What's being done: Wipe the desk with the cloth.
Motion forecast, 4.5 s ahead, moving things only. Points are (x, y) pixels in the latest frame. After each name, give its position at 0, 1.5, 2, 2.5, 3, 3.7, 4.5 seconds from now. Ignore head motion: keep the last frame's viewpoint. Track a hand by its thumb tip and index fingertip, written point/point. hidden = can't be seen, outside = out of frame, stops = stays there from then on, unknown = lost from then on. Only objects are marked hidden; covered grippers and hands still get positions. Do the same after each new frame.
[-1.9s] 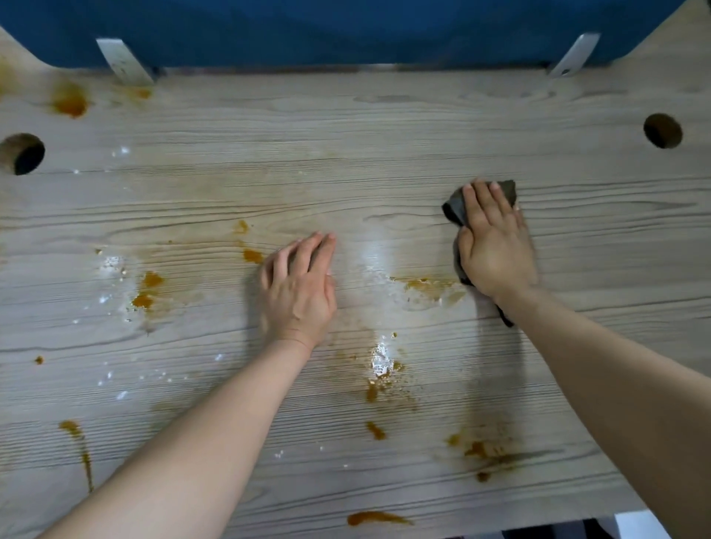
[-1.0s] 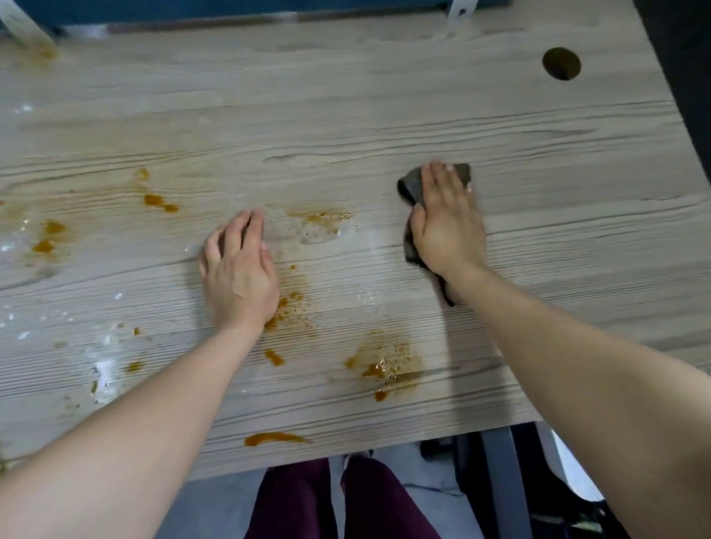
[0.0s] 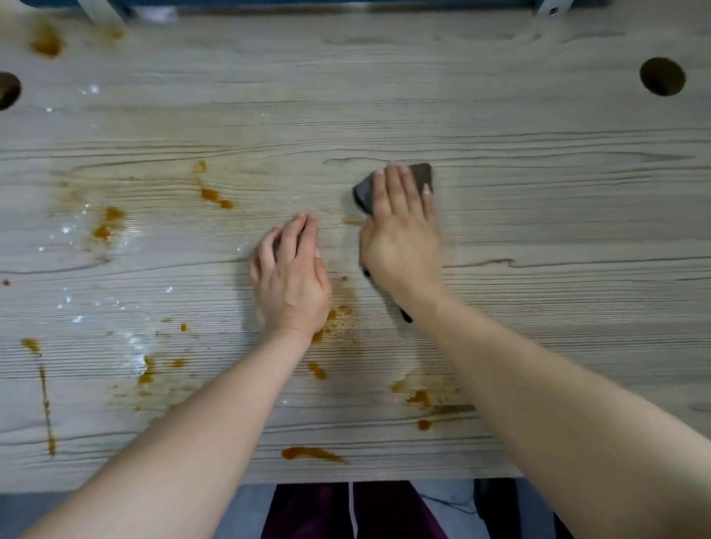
gray and purple cleaning cloth: (394, 211) (302, 190) (357, 198) (391, 209) (377, 225) (348, 245) (476, 285)
left hand: (314, 252)/(308, 217) (243, 259)/(236, 229) (243, 259)/(236, 230) (244, 259)/(237, 230) (244, 261)/(237, 231) (246, 263)/(239, 233) (387, 314)/(385, 280)
right hand: (373, 216)/(385, 171) (284, 191)/(284, 144) (333, 195)/(345, 152) (374, 209)/(386, 165) (357, 227)/(360, 181) (335, 249)/(334, 206) (464, 285)/(469, 239)

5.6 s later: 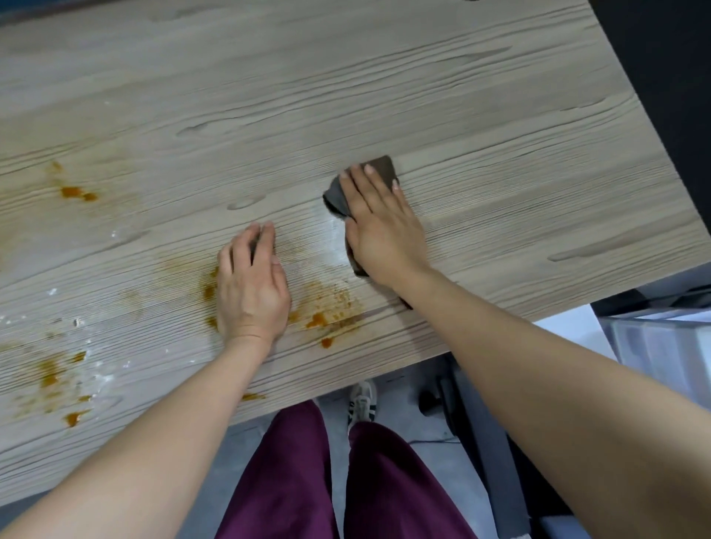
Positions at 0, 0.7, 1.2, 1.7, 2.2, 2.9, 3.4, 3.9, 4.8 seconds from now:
gray and purple cleaning cloth: (366, 208) (386, 244) (412, 242) (327, 307) (331, 313) (266, 310) (310, 310) (340, 294) (350, 275)
left hand: (269, 257)/(262, 224) (268, 256)/(263, 224) (204, 337)/(204, 302) (194, 343)/(193, 306) (194, 342)/(194, 309) (195, 344)/(194, 309) (195, 344)/(195, 308) (192, 345)/(192, 307) (140, 332)/(138, 299)
right hand: (352, 215)/(347, 172) (374, 252)/(363, 212) (397, 246)/(392, 203) (310, 325)/(303, 282) (316, 326)/(316, 282) (245, 325)/(242, 280) (287, 317)/(299, 271) (325, 298)/(335, 253) (333, 275)/(348, 232)

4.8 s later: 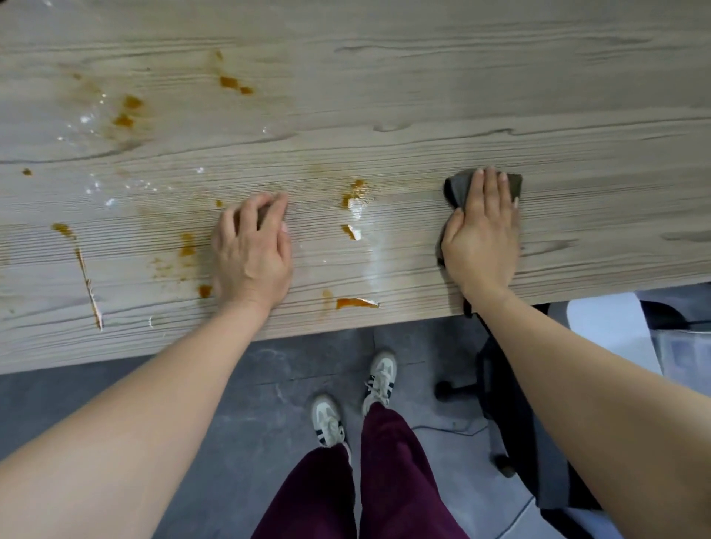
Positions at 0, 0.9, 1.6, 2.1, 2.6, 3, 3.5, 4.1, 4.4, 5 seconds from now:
gray and purple cleaning cloth: (480, 213) (415, 175) (333, 163) (404, 176) (396, 184) (317, 175) (309, 184) (336, 184) (334, 201) (391, 233)
right hand: (465, 210)/(488, 172) (394, 165)/(412, 122) (315, 171)/(312, 125) (385, 177)/(395, 133) (378, 184)/(385, 141) (304, 183)/(298, 135) (292, 192)/(281, 150) (325, 192)/(308, 156) (321, 219)/(305, 182) (377, 243)/(367, 203)

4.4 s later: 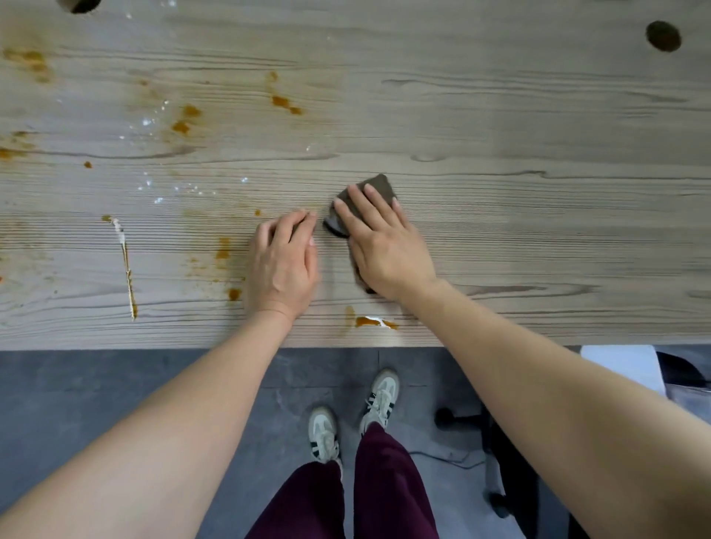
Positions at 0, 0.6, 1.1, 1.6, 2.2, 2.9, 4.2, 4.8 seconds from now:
gray and purple cleaning cloth: (366, 222) (417, 260) (387, 280) (444, 277) (427, 277) (415, 272) (384, 249) (423, 239)
left hand: (307, 236)/(310, 213) (309, 239)/(311, 216) (273, 291)/(277, 262) (273, 292)/(275, 261) (273, 292)/(275, 262) (264, 279)/(263, 246) (262, 278)/(261, 245) (253, 240)/(251, 214)
right hand: (351, 238)/(340, 202) (403, 267)/(397, 228) (366, 289)/(372, 246) (425, 275)/(441, 238) (412, 275)/(428, 239) (399, 269)/(419, 233) (361, 241)/(383, 201) (403, 229)/(424, 190)

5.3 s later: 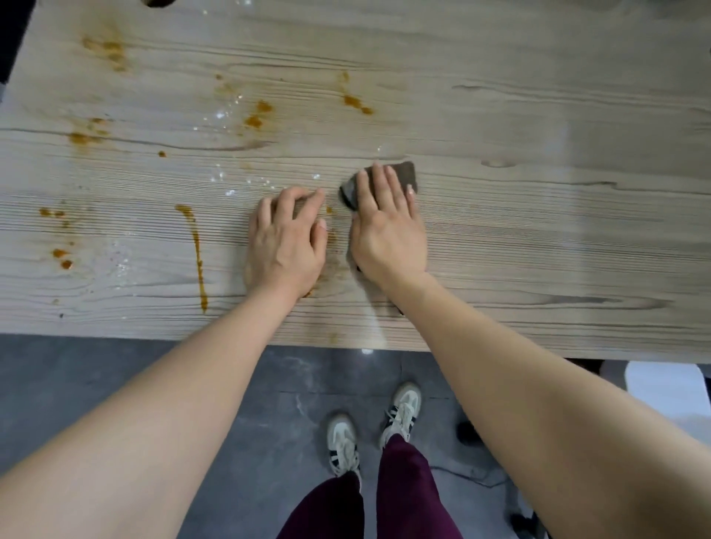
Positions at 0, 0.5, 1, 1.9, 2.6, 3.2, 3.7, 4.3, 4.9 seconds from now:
gray and purple cleaning cloth: (379, 208) (415, 205) (459, 187) (387, 179) (405, 137) (382, 108) (373, 101) (376, 98) (367, 101)
left hand: (318, 219)/(317, 191) (318, 219)/(316, 193) (317, 219)/(315, 193) (317, 220)/(316, 193) (314, 118)/(315, 96) (313, 119)/(313, 98) (314, 121)/(315, 99) (315, 118)/(315, 100) (313, 125)/(313, 104)
right hand: (360, 209)/(367, 167) (393, 199)/(411, 160) (442, 175)/(461, 140) (368, 171)/(375, 130) (389, 130)/(393, 91) (367, 106)/(367, 70) (357, 105)/(355, 63) (364, 98)/(357, 58) (361, 92)/(347, 65)

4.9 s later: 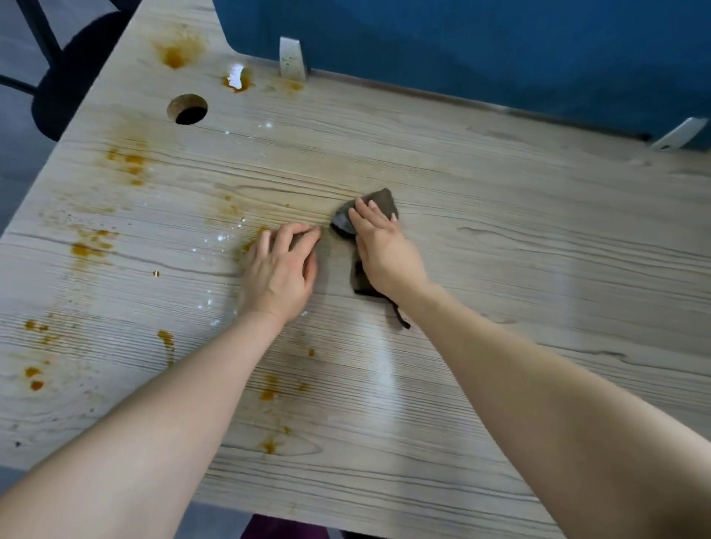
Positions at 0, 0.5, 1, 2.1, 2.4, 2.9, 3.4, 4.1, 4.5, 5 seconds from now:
gray and purple cleaning cloth: (368, 237) (395, 231) (465, 188) (511, 210) (557, 231) (530, 234) (528, 239) (520, 216) (566, 245) (459, 219)
left hand: (310, 255)/(314, 232) (358, 218)/(359, 215) (450, 203)/(432, 169) (373, 69)/(461, 128) (539, 157)/(531, 202) (468, 140)/(459, 161) (484, 208)/(446, 138) (460, 136)/(433, 160) (613, 61)/(634, 140) (434, 169)/(442, 167)
right hand: (361, 230)/(352, 200) (435, 192)/(418, 186) (491, 122)/(485, 129) (585, 148)/(564, 169) (594, 123)/(551, 160) (627, 124)/(591, 166) (637, 200)/(656, 145) (616, 188)/(645, 199) (616, 105)/(561, 132) (464, 202)/(471, 202)

